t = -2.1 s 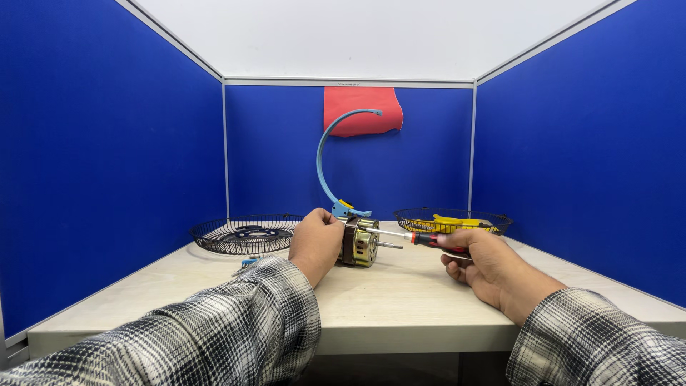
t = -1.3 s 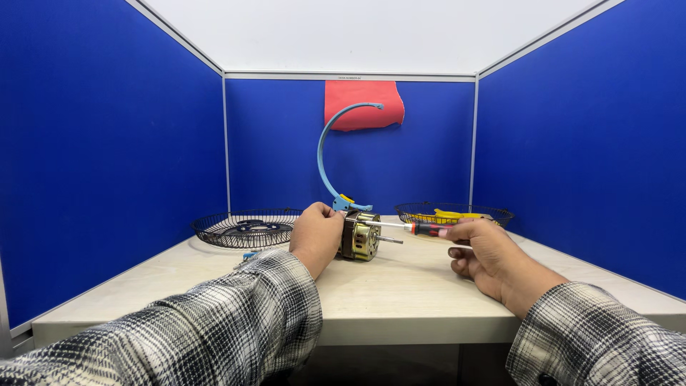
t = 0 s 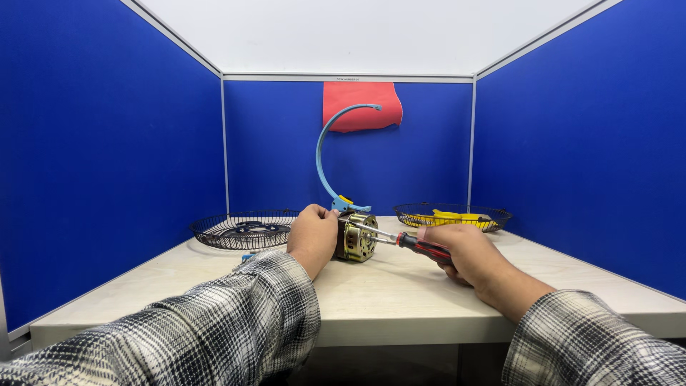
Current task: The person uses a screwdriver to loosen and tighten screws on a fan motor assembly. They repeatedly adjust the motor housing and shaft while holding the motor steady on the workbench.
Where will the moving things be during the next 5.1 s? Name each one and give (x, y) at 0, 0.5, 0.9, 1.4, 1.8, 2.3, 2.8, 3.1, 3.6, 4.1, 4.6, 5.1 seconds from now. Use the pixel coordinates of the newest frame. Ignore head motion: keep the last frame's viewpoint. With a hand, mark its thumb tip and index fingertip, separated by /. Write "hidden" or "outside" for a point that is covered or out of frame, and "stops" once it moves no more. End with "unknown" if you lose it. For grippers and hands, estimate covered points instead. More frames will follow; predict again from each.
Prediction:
right hand: (424, 231)/(424, 251) (419, 259)/(417, 239) (432, 227)/(432, 240) (449, 224)/(428, 233) (439, 227)/(436, 241) (438, 228)/(436, 241) (434, 232)/(436, 227) (433, 223)/(431, 236) (430, 248)/(429, 241) stops

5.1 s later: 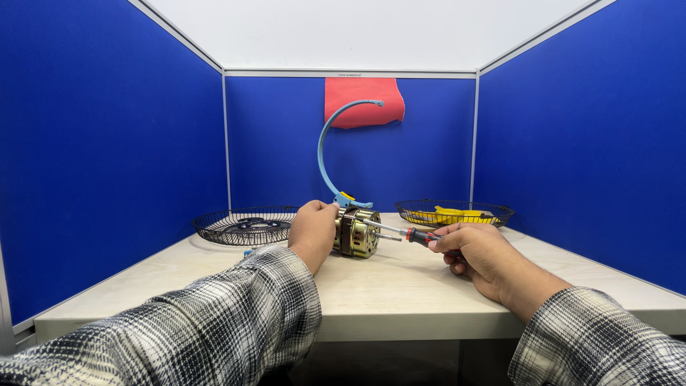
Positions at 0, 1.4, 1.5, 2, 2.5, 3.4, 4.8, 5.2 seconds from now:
right hand: (432, 245)/(433, 239) (431, 245)/(432, 238) (432, 244)/(433, 237) (431, 246)/(430, 240) (430, 244)/(431, 241) (434, 240)/(441, 221) (432, 242)/(434, 231) (428, 247)/(431, 231)

